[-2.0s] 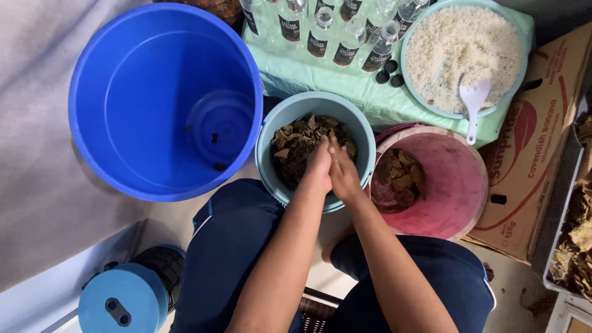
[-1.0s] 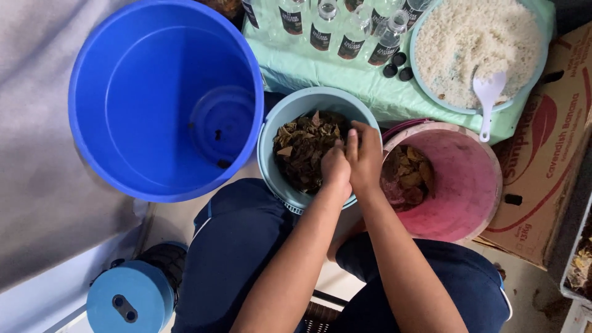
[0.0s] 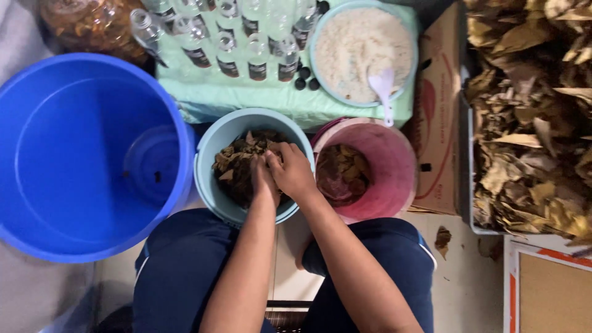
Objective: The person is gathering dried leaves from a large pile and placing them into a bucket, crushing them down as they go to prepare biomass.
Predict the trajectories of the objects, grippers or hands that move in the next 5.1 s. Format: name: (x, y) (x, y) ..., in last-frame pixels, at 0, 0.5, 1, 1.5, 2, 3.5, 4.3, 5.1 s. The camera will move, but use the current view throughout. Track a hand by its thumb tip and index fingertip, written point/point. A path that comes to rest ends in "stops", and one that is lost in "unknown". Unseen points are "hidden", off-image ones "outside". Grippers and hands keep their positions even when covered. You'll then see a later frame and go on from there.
handful of dried brown leaves: hidden hidden hidden (541, 167) (543, 146) (281, 157) (269, 163) (262, 168)
left hand: (264, 153)/(256, 153) (264, 155)/(262, 154) (266, 161)/(265, 157) (268, 165)/(271, 158) (267, 165)/(271, 158) (277, 152)/(285, 153) (263, 147)/(264, 146) (262, 150)/(266, 148)
right hand: (269, 152)/(271, 151) (395, 124)/(403, 116) (473, 168)/(491, 155) (525, 169)/(534, 156) (517, 146)/(546, 157) (286, 154)/(283, 156) (274, 160)/(265, 153) (265, 170)/(249, 162)

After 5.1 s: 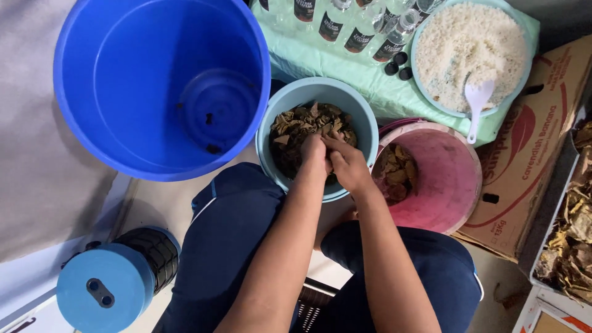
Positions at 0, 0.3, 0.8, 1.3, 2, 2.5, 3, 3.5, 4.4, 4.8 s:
handful of dried brown leaves: (327, 148) (332, 152) (339, 150) (327, 150) (330, 152) (342, 149) hidden hidden hidden hidden
left hand: (328, 129)/(330, 128) (327, 140)/(336, 138) (335, 131)/(338, 138) (322, 123)/(318, 136) (328, 133)/(323, 139) (329, 144)/(329, 143) (341, 149)/(336, 146) stops
right hand: (338, 151)/(323, 138) (338, 157)/(327, 144) (336, 151)/(339, 142) (324, 154)/(318, 150) (328, 155)/(327, 146) (353, 152)/(356, 144) (553, 168)/(561, 162) (584, 181)/outside outside outside

